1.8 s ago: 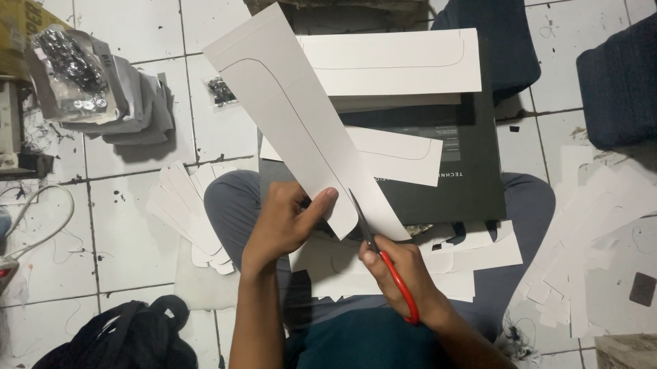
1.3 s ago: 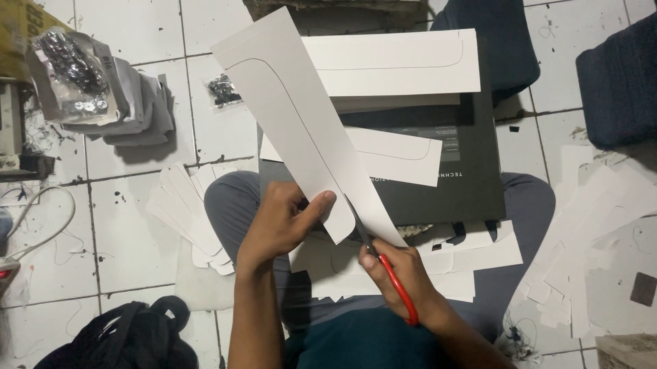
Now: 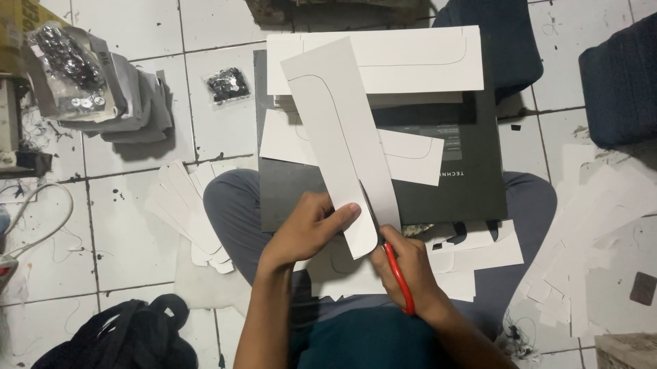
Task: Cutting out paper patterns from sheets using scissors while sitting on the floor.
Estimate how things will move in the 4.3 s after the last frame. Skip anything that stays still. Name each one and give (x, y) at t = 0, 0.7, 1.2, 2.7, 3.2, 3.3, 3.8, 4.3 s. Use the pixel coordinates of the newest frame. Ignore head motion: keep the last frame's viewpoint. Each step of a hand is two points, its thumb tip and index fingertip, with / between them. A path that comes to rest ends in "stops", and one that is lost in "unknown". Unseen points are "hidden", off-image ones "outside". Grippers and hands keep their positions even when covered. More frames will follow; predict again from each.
white paper sheet with traced pattern: (341, 149) (337, 158) (357, 187) (374, 226) (374, 226) (372, 226) (377, 258) (378, 263)
left hand: (357, 211)/(344, 234) (331, 187)/(336, 199) (346, 193)/(338, 218) (356, 198)/(357, 212) (357, 197)/(360, 211) (354, 195)/(358, 212) (352, 193)/(346, 218) (360, 196)/(355, 220)
right hand: (374, 248)/(368, 250) (372, 252)/(370, 259) (369, 258)/(368, 242) (376, 251)/(376, 248) (371, 256)/(373, 245) (372, 254)/(373, 248) (377, 250)/(370, 240) (381, 245)/(375, 231)

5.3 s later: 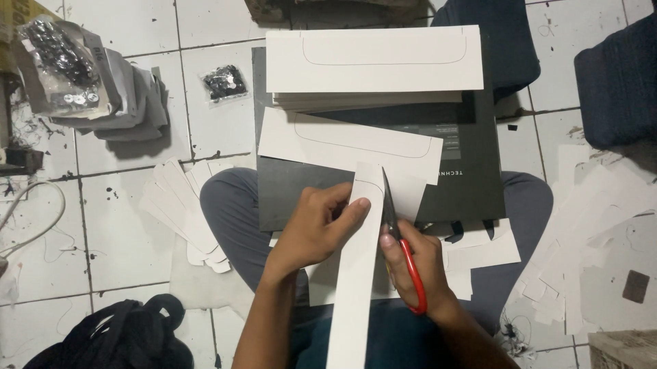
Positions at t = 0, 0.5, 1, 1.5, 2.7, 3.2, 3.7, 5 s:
white paper sheet with traced pattern: (357, 269) (337, 250) (353, 258) (365, 263) (336, 250) (345, 255) (332, 260) (302, 241)
left hand: (367, 206)/(359, 224) (359, 197)/(357, 209) (369, 199)/(370, 213) (372, 201)/(370, 221) (347, 199)/(366, 206) (403, 246)/(394, 208) (381, 216)/(381, 238) (366, 213)/(360, 232)

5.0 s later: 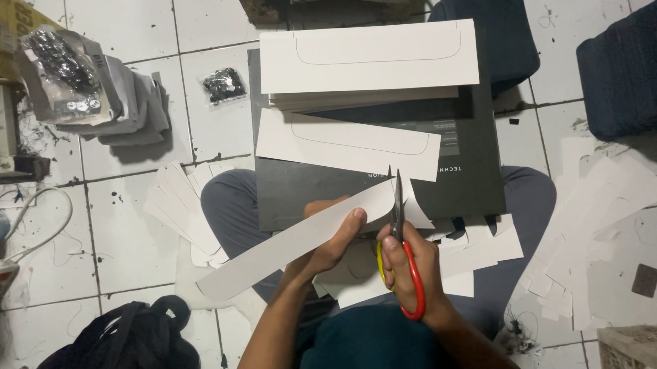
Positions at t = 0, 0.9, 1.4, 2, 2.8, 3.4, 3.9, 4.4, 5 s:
scissors with red and yellow handles: (400, 243) (401, 246) (414, 239) (361, 245) (376, 254) (429, 253) (439, 238) (481, 234) (423, 224)
white paper sheet with traced pattern: (298, 243) (288, 227) (292, 222) (257, 182) hidden hidden hidden hidden hidden
white paper sheet with traced pattern: (348, 145) (348, 145) (348, 145) (348, 145) (348, 145) (348, 145) (340, 148) (332, 207) (306, 239)
white paper offcut strip: hidden hidden (275, 252) (275, 252) (261, 265) (376, 282) hidden hidden hidden
left hand: (361, 214)/(355, 232) (354, 211)/(348, 230) (360, 222)/(359, 234) (264, 231)/(280, 229) (287, 246)/(276, 225) (374, 294)/(380, 259) (418, 204)/(404, 153) (379, 258)/(381, 256) (179, 286)/(249, 266)
right hand: (390, 238)/(377, 244) (389, 241)/(380, 250) (405, 236)/(391, 230) (344, 249)/(341, 254) (361, 258)/(353, 257) (413, 255)/(404, 249) (427, 239)/(416, 236) (465, 229)/(456, 224) (413, 214)/(406, 233)

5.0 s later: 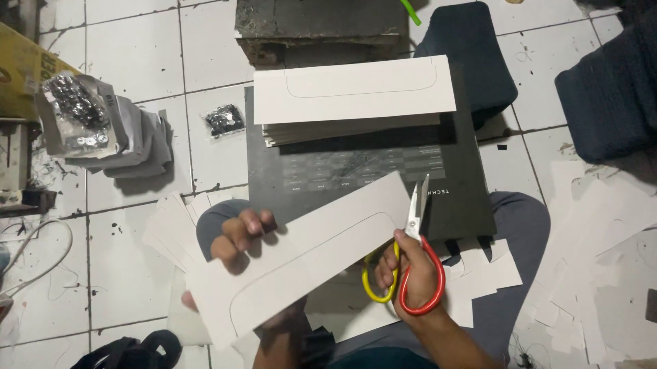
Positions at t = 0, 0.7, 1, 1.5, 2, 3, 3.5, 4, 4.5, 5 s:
scissors with red and yellow handles: (411, 244) (408, 256) (404, 267) (400, 270) (399, 272) (396, 273) (391, 273) (378, 281) (386, 268) (385, 270)
white paper sheet with traced pattern: (300, 258) (292, 210) (288, 214) (298, 224) (298, 228) (289, 229) (286, 215) (290, 181) (308, 189) (308, 188)
left hand: (180, 297)/(243, 278) (338, 219)/(352, 243) (331, 220)/(346, 246) (351, 232)/(363, 245) (353, 235)/(366, 251) (348, 236)/(357, 243) (340, 228)/(351, 245) (345, 222)/(340, 253) (356, 231)/(357, 255) (354, 232)/(355, 255)
right hand: (401, 235)/(395, 252) (398, 257)/(390, 234) (393, 266)/(377, 256) (386, 271)/(375, 254) (384, 271)/(375, 255) (389, 272)/(376, 276) (381, 273)/(370, 274) (372, 278)/(355, 273) (379, 265)/(370, 278) (377, 264)/(367, 275)

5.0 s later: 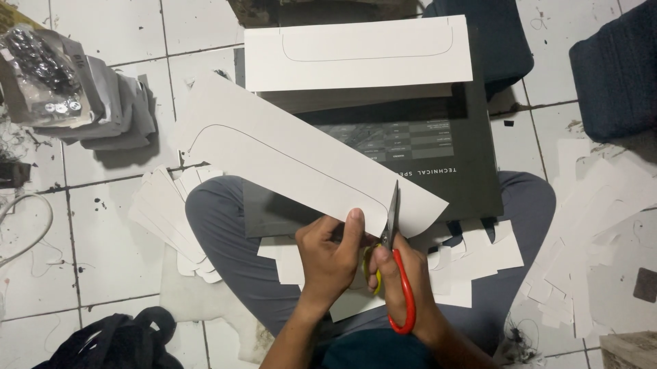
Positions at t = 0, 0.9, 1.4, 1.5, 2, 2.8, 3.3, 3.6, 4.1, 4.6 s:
scissors with red and yellow handles: (389, 253) (387, 255) (382, 260) (381, 260) (379, 265) stops
white paper sheet with traced pattern: (306, 164) (298, 136) (302, 130) (302, 130) (312, 128) (317, 131) (317, 131) (320, 126) (323, 129) (325, 134)
left hand: (359, 214)/(359, 238) (353, 212)/(348, 227) (346, 213)/(334, 235) (344, 213)/(330, 237) (339, 215)/(329, 239) (342, 221)/(332, 241) (342, 220)/(330, 243) (343, 220)/(329, 242) stops
right hand: (382, 248)/(369, 258) (379, 253)/(363, 254) (376, 260)/(359, 260) (375, 261)/(360, 265) (369, 267)/(358, 270) (376, 268)/(355, 269) (373, 265)/(356, 265) (373, 264)/(357, 267) (370, 264)/(359, 270) (363, 262)/(367, 274)

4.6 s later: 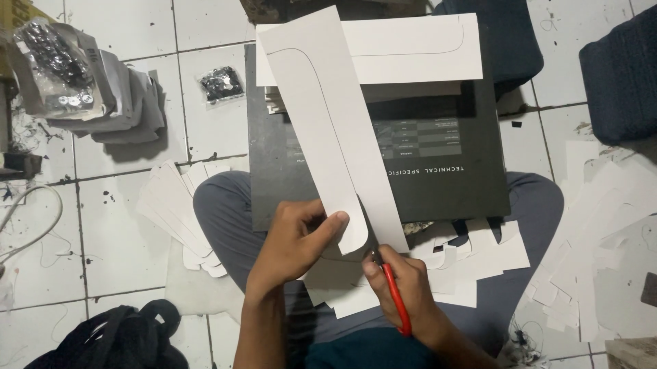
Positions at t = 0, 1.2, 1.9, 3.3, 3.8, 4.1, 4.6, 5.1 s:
scissors with red and yellow handles: (384, 266) (393, 266) (393, 266) (397, 269) (396, 277) (398, 274) (399, 277) (394, 281)
white paper sheet with traced pattern: (333, 133) (352, 169) (350, 170) (364, 204) (363, 235) (372, 244) (372, 245) (366, 253)
left hand: (345, 219)/(338, 238) (353, 209)/(342, 234) (351, 211)/(343, 232) (356, 212)/(351, 237) (334, 198)/(334, 221) (341, 206)/(337, 231) (344, 207)/(340, 231) (337, 202)/(335, 230)
right hand: (368, 262)/(370, 274) (373, 266)/(375, 268) (371, 266)/(374, 264) (369, 275)/(375, 264) (377, 284)/(372, 272) (377, 280)/(375, 266) (372, 279)/(376, 281) (364, 286)/(369, 283)

